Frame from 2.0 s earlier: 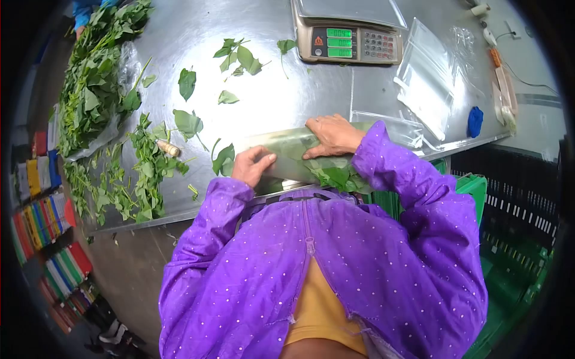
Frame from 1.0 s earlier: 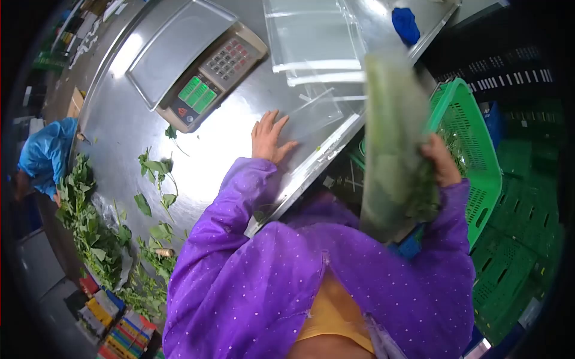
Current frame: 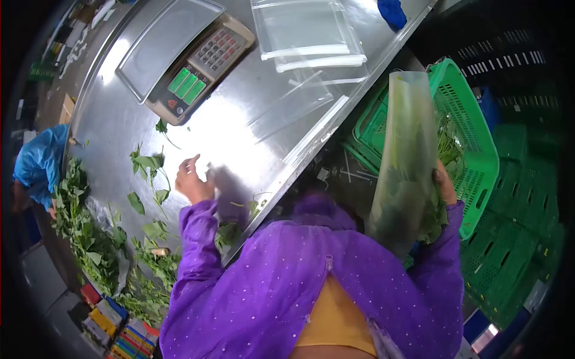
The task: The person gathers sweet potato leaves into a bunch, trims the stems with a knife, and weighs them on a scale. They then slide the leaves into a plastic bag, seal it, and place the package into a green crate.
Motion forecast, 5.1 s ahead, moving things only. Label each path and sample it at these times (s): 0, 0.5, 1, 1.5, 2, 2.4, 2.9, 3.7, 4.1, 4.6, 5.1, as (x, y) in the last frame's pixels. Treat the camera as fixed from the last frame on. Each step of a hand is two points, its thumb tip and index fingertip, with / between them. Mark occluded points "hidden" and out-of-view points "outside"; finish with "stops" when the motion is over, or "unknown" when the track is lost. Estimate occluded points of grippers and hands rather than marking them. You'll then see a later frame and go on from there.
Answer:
bunch of sweet potato leaves: (411, 171) (387, 190) (335, 189) (317, 194) (302, 204) (300, 200) (346, 219) (338, 187) (285, 240) (310, 253) (279, 256)
translucent plastic wrapping sheet: (404, 162) (381, 178) (321, 185) (298, 185) (287, 195) (285, 198) (336, 218) (326, 183) (271, 243) (300, 260) (270, 263)
clear plastic bag: (292, 109) (296, 110) (282, 125) (276, 124) (263, 132) (253, 129) (293, 122) (308, 76) (226, 179) (231, 195) (232, 234)
clear plastic bag: hidden (299, 111) (287, 108) (280, 102) (254, 115) (236, 133) (253, 113) stops
left hand: (212, 163)/(203, 156) (293, 134)/(292, 129) (284, 172)/(284, 167) (247, 166)/(244, 162) (231, 167)/(233, 151) (237, 180)/(250, 161) (241, 178)/(230, 165) (212, 136)/(244, 114) (181, 178)/(168, 178) (206, 235)/(203, 233) (240, 272)/(239, 273)
right hand: (437, 170)/(418, 152) (412, 184)/(392, 167) (337, 173)/(341, 141) (319, 187)/(330, 136) (312, 197)/(315, 157) (308, 189)/(300, 160) (372, 219)/(343, 179) (359, 180)/(348, 143) (285, 234)/(268, 203) (303, 246)/(287, 222) (261, 246)/(252, 224)

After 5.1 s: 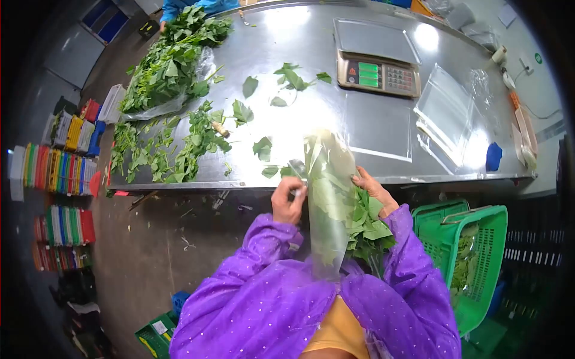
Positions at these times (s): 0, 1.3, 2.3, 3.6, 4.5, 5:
bunch of sweet potato leaves: (343, 205) (313, 176) (299, 175) (267, 69) (311, 88) (305, 83)
translucent plastic wrapping sheet: (329, 205) (292, 166) (285, 174) (234, 66) (282, 60) (222, 22)
clear plastic bag: (323, 162) (297, 156) (295, 165) (254, 70) (312, 88) (298, 75)
left hand: (300, 188)/(300, 187) (287, 176)/(296, 171) (272, 196)/(283, 200) (273, 125)/(245, 85) (301, 129)/(274, 94) (289, 120)/(271, 84)
right hand: (354, 178)/(347, 169) (327, 154)/(326, 149) (332, 204)/(329, 198) (248, 36)/(254, 32) (287, 38)/(300, 48) (278, 22)/(290, 41)

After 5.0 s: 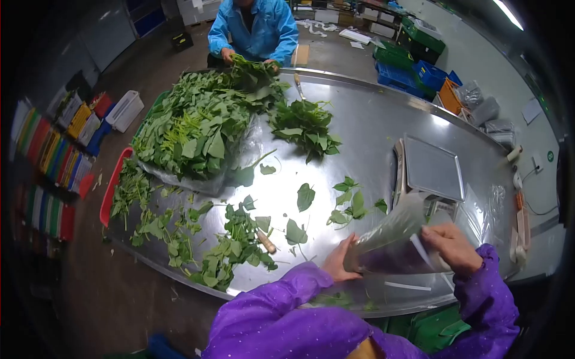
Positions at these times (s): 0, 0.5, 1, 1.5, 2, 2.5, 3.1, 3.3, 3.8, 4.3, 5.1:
bunch of sweet potato leaves: (386, 244) (381, 261) (391, 295) (396, 276) (368, 266) (368, 272) stops
translucent plastic wrapping sheet: (397, 241) (487, 183) (462, 153) (436, 242) stops
clear plastic bag: (391, 247) (386, 260) (396, 299) (406, 281) (371, 280) (373, 292) (368, 285) (367, 281) (367, 287) (373, 286) (370, 282)
left hand: (361, 276)/(352, 233) (358, 278)/(359, 242) (356, 289)/(365, 269) (369, 268)/(385, 264) (338, 295)/(332, 284) (335, 319)/(330, 298) (336, 333)/(342, 327) (346, 308)/(351, 300) (373, 281)/(385, 272) (373, 281)/(383, 271) (370, 282)/(383, 276)
right hand: (424, 229)/(422, 249) (533, 189)/(527, 180) (452, 190)/(452, 180) (431, 274)/(420, 264) (391, 306)/(387, 305) (362, 338)/(360, 333) (363, 328)/(362, 323) (367, 309)/(370, 304) (361, 330)/(357, 329) (381, 320)/(383, 314) (382, 309)/(382, 307)

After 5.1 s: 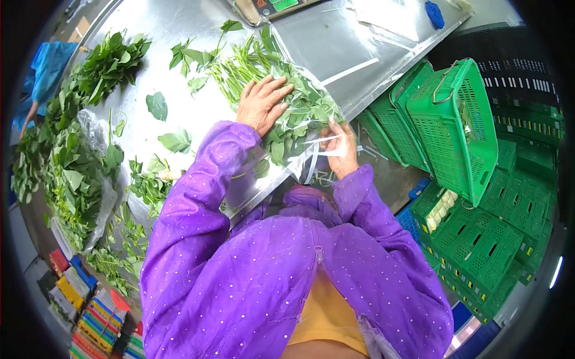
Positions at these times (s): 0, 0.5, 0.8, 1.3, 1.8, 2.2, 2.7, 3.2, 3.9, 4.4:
bunch of sweet potato leaves: (277, 99) (277, 99) (277, 99) (277, 99) (277, 99) (277, 99) (277, 99) (270, 95) (281, 103) (277, 111)
clear plastic bag: (283, 106) (282, 102) (280, 102) (281, 99) (278, 98) (276, 99) (290, 108) (282, 106) (295, 118) (291, 129)
right hand: (332, 120)/(330, 118) (336, 123)/(331, 115) (320, 123)/(322, 114) (319, 118)/(318, 105) (314, 113)/(317, 107) (313, 111)/(313, 109) (422, 137)/(417, 130) (354, 141)/(355, 140) (377, 128)/(370, 119) (361, 125)/(358, 129)

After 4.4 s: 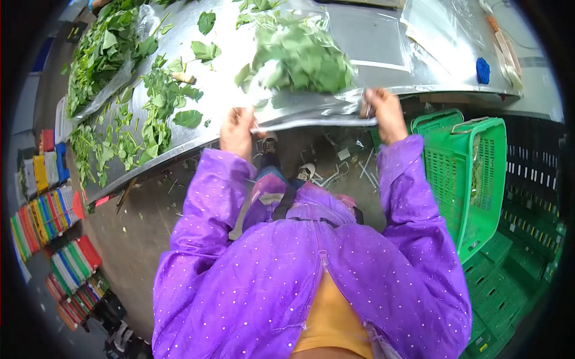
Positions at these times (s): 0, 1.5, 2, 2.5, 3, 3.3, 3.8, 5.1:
bunch of sweet potato leaves: (298, 56) (300, 72) (301, 68) (301, 68) (301, 68) (301, 68) (301, 68) (292, 74)
clear plastic bag: (302, 70) (305, 89) (306, 90) (305, 78) (302, 80) (302, 82) (307, 85) (297, 85)
left hand: (249, 107)/(252, 113) (263, 148)/(263, 149) (257, 120)/(251, 109) (296, 81)/(301, 72) (300, 90)/(304, 86) (300, 93)/(304, 88) (293, 85)/(298, 81) (265, 141)/(267, 131)
right hand: (367, 94)/(364, 99) (338, 185)/(333, 183) (324, 129)/(321, 118) (310, 102)/(311, 98) (312, 107)/(306, 112) (312, 115)/(308, 117) (365, 212)/(366, 210) (361, 123)/(348, 112)

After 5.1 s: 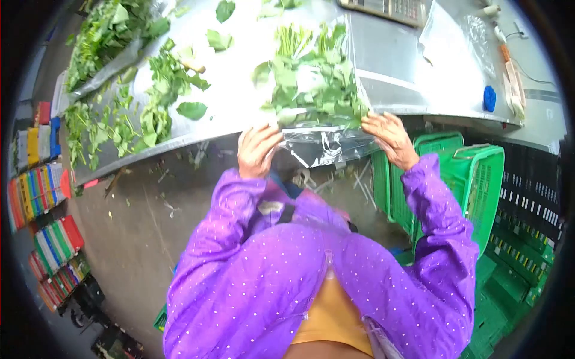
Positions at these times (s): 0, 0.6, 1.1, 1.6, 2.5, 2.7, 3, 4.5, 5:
bunch of sweet potato leaves: (314, 79) (312, 17) (289, 109) (291, 107) (296, 62) (314, 94) (361, 129) (449, 194) hidden
clear plastic bag: (316, 92) (310, 20) (289, 110) (291, 108) (296, 65) (314, 96) (359, 131) (449, 194) hidden
left hand: (275, 145)/(279, 136) outside (233, 133)/(239, 141) (240, 126)/(243, 135) (222, 9)/(234, 9) (255, 31)/(268, 33) (353, 42)/(369, 60) (409, 127)/(400, 128) (146, 54)/(150, 54)
right hand: (376, 140)/(365, 127) outside (347, 116)/(341, 135) (339, 113)/(338, 128) (359, 10)/(343, 15) (381, 57)/(362, 52) (412, 139)/(408, 128) (471, 216)/(473, 218) (354, 36)/(350, 40)

